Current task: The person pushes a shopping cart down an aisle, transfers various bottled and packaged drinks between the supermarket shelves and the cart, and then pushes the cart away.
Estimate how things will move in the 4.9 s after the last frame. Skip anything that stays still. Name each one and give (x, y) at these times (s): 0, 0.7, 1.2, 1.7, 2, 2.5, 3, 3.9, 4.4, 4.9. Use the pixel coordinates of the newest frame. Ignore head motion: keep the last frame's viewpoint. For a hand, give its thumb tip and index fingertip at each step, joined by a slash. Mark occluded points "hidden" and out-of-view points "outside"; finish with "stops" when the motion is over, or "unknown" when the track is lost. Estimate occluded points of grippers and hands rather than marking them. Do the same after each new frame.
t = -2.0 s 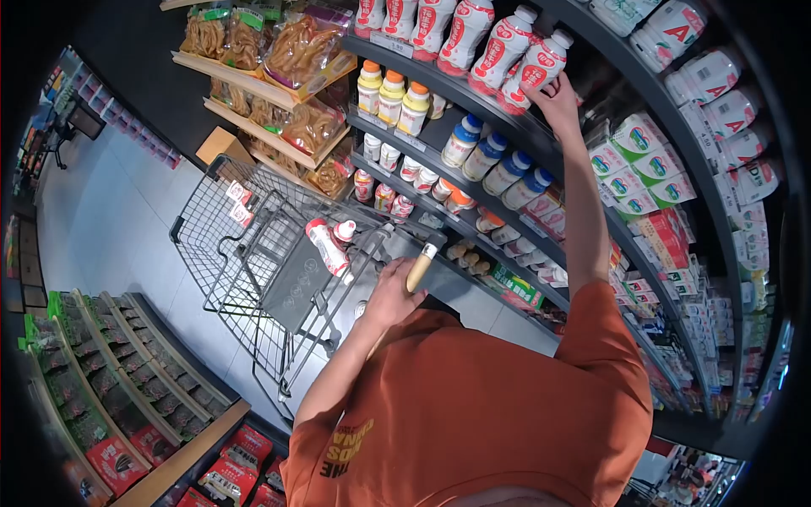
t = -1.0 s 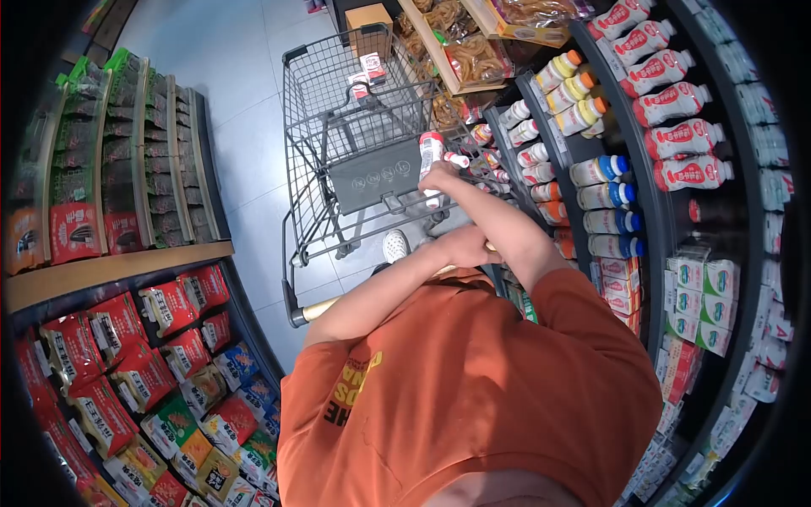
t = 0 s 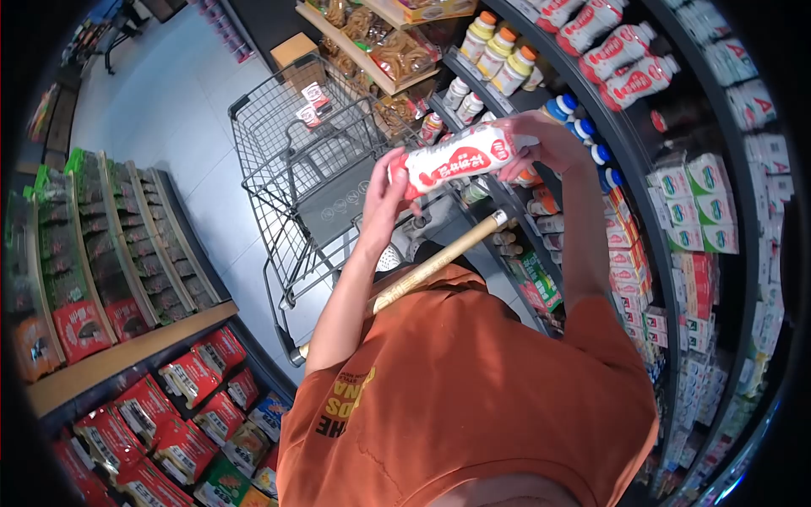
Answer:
metal shopping cart: (332, 190) (347, 177) (347, 169) (347, 169) (346, 174) (330, 184) (327, 182) (358, 164) stops
red and white drink bottle: (463, 157) (584, 148) (661, 115) (657, 113) (661, 109) (655, 115) stops
red and white drink bottle: (411, 161) (411, 161) (411, 161) (411, 161) (411, 161) (405, 170) (416, 144) (687, 153) (678, 141) (674, 144)
left hand: (397, 166)/(408, 156) (474, 246)/(467, 202) (473, 252)/(460, 227) (472, 253)/(461, 229) (473, 251)/(461, 227) (471, 252)/(457, 225) (430, 216)/(410, 205) (491, 232)/(495, 179) (486, 233)/(489, 202) (489, 233)/(491, 205)
right hand: (507, 120)/(488, 135) (575, 159)/(608, 130) (653, 114)/(687, 107) (656, 108)/(685, 115) (617, 115)/(646, 117) (416, 169)/(412, 168) (443, 132)/(429, 119) (672, 147)/(705, 141) (667, 138)/(700, 139) (667, 140)/(703, 141)

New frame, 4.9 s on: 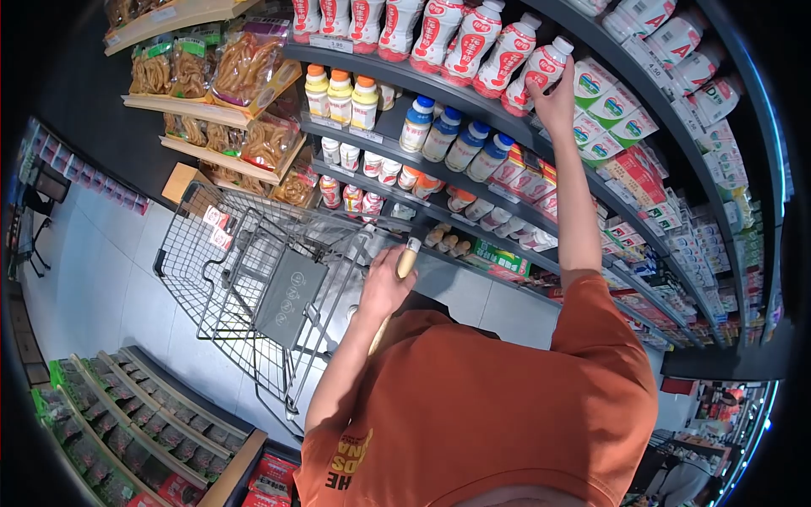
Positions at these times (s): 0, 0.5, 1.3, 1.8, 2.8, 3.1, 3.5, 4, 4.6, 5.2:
metal shopping cart: (272, 284) (270, 284) (271, 282) (276, 287) (315, 299) (345, 303) (373, 315) (392, 335) (416, 361) (467, 373)
left hand: (413, 271)/(402, 246) (413, 272)/(401, 247) (400, 265)/(386, 249) (358, 276)/(338, 258) (381, 292)/(364, 275) (394, 328)/(375, 319) (417, 354)/(398, 343) (436, 361)/(420, 356) (465, 376)/(445, 371) (496, 392)/(484, 391)
right hand: (527, 79)/(563, 55) (532, 72)/(569, 60) (374, 236)/(373, 231) (370, 248)/(381, 248) (417, 300)/(433, 288) (447, 311)/(464, 297) (475, 325)/(488, 311) (495, 331)/(508, 323) (521, 346)/(527, 341) (551, 365)/(554, 361)

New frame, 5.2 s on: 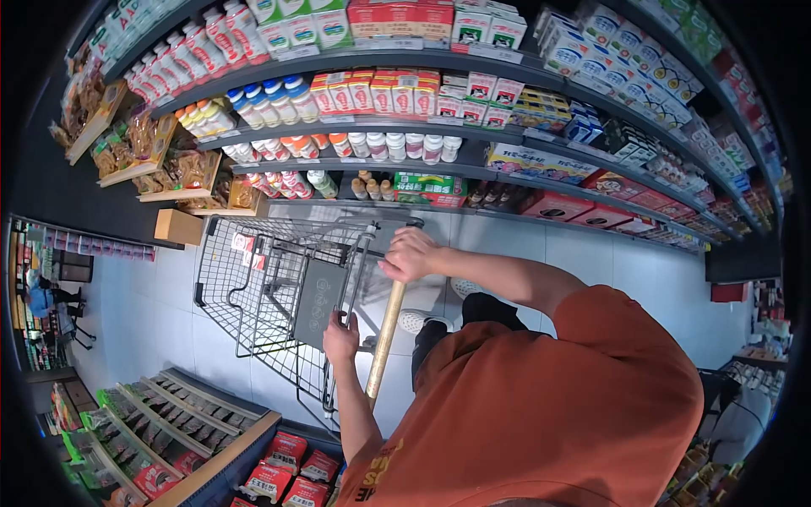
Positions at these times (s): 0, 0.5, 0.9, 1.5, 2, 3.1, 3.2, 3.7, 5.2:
metal shopping cart: (304, 294) (327, 304) (352, 308) (361, 306) (365, 309) (410, 299) (416, 301) (412, 288) (426, 299)
yellow and blue drink carton multipack: (539, 117) (539, 117) (539, 117) (539, 117) (539, 117) (559, 136) (558, 156) (518, 267) (518, 292)
left hand: (352, 315)/(342, 315) (395, 329)/(389, 324) (439, 328)/(431, 324) (454, 327)/(441, 322) (473, 319)/(456, 315) (537, 302)/(516, 300) (543, 299)/(517, 300) (539, 298)/(522, 288) (545, 296)/(526, 286)
right hand: (383, 268)/(401, 264) (446, 278)/(460, 273) (493, 277)/(503, 274) (503, 274)/(508, 271) (540, 165)/(538, 157) (575, 143)/(571, 130) (579, 161)/(574, 150) (545, 282)/(534, 288) (609, 304)/(606, 294)

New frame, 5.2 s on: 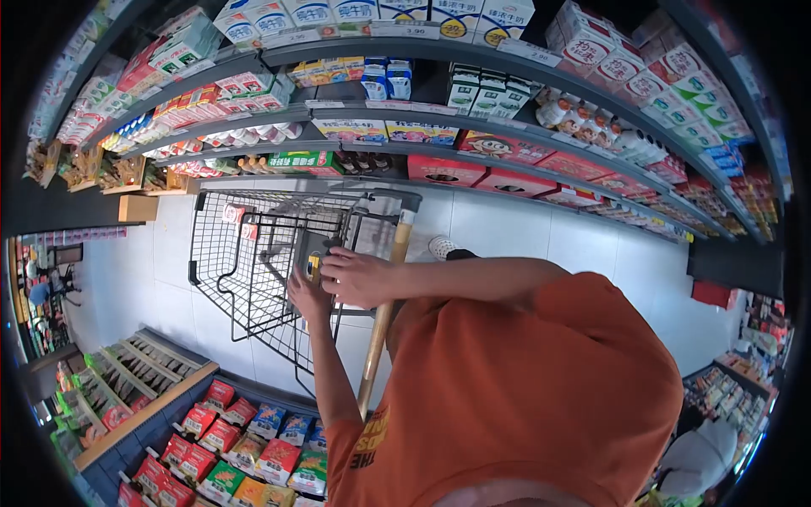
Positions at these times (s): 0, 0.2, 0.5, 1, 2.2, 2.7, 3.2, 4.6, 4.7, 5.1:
metal shopping cart: (291, 269) (298, 269) (316, 266) (331, 257) (326, 249) (326, 249) (326, 249) (321, 252) (323, 252) (334, 254)
yellow and blue drink carton multipack: (314, 269) (328, 283) (351, 277) (372, 265) stops
orange-capped cartoon bottle four-pack: (577, 123) (577, 123) (577, 123) (577, 123) (423, 216) (327, 258) (338, 251) stops
left hand: (326, 276)/(298, 264) (356, 260)/(331, 250) (403, 252)/(379, 237) (488, 254)/(472, 217) (404, 258)/(374, 245) (341, 290)/(312, 288) (341, 286)/(331, 294) (379, 283)/(351, 277) (402, 274)/(376, 264) (409, 279)/(391, 269)
right hand: (340, 297)/(336, 285) (415, 276)/(408, 262) (555, 137)/(556, 118) (576, 132)/(576, 114) (468, 182)/(437, 155) (332, 237)/(315, 225) (339, 227)/(324, 215) (383, 226)/(376, 209) (403, 231)/(401, 213) (424, 251)/(415, 224)

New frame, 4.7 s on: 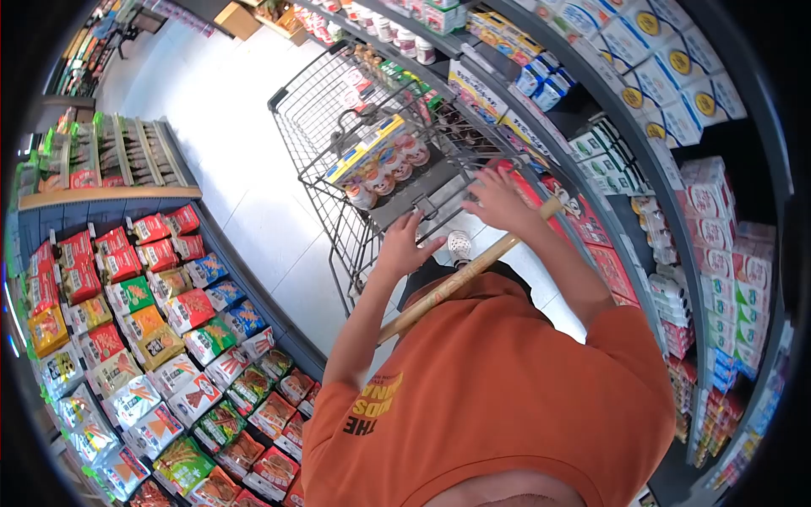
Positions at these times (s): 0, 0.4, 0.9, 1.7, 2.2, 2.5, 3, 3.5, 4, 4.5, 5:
metal shopping cart: (378, 165) (385, 174) (395, 193) (433, 260) (473, 300) (490, 316) (500, 329) (509, 338) (494, 325) stops
left hand: (435, 234)/(421, 209) (434, 242)/(426, 223) (454, 268)/(442, 249) (480, 342)/(474, 323) (505, 370)/(502, 355) (518, 382)/(516, 368) (526, 393)/(524, 378) (562, 387)/(558, 366) (560, 380)/(555, 365) stops
right hand: (463, 203)/(471, 187) (465, 231)/(475, 205) (481, 251)/(498, 223) (515, 336)/(531, 295) (565, 367)/(576, 346) (583, 385)/(585, 371) (592, 390)/(593, 379) (592, 395)/(595, 384) (671, 362)/(676, 358) (676, 351)/(687, 348) (682, 347)/(696, 343)

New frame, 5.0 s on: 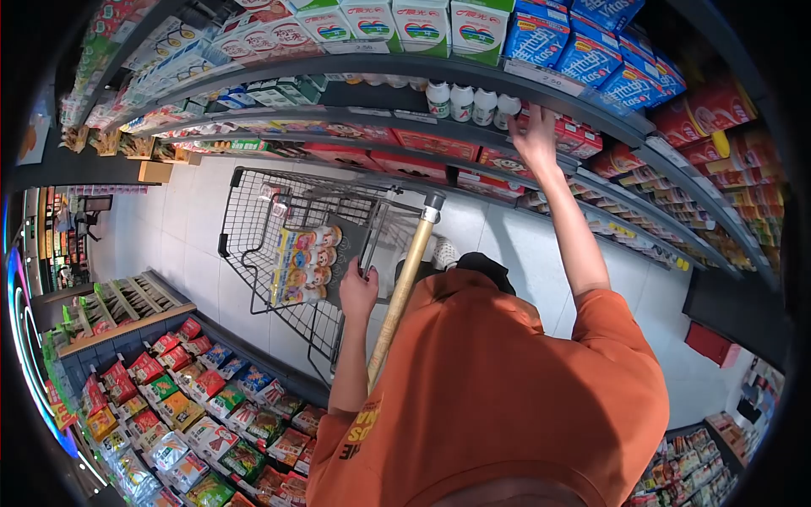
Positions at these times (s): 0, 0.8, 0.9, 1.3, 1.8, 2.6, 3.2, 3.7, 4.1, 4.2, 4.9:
metal shopping cart: (317, 260) (313, 263) (311, 263) (310, 262) (307, 263) (300, 264) (297, 265) (293, 266) (290, 268) stops
white and green bottle four-pack: (473, 105) (468, 105) (466, 104) (467, 104) (465, 104) (465, 103) (455, 102) (448, 100) (409, 146) (382, 174) (297, 280)
left hand: (371, 270)/(357, 259) (368, 271)/(356, 260) (366, 272)/(354, 261) (365, 271)/(352, 260) (363, 273)/(351, 262) (351, 274)/(340, 264) (348, 277)/(337, 266) (342, 280)/(331, 268) (347, 277)/(329, 266) (353, 278)/(326, 261) (263, 309)/(260, 295)
right hand: (510, 115)/(525, 91) (492, 104)/(497, 94) (492, 103)/(497, 94) (492, 109)/(497, 94) (491, 107)/(495, 86) (490, 107)/(498, 85) (464, 110)/(475, 73) (456, 116)/(456, 82) (440, 151)/(412, 132) (409, 180)/(378, 161) (273, 263)/(264, 244)

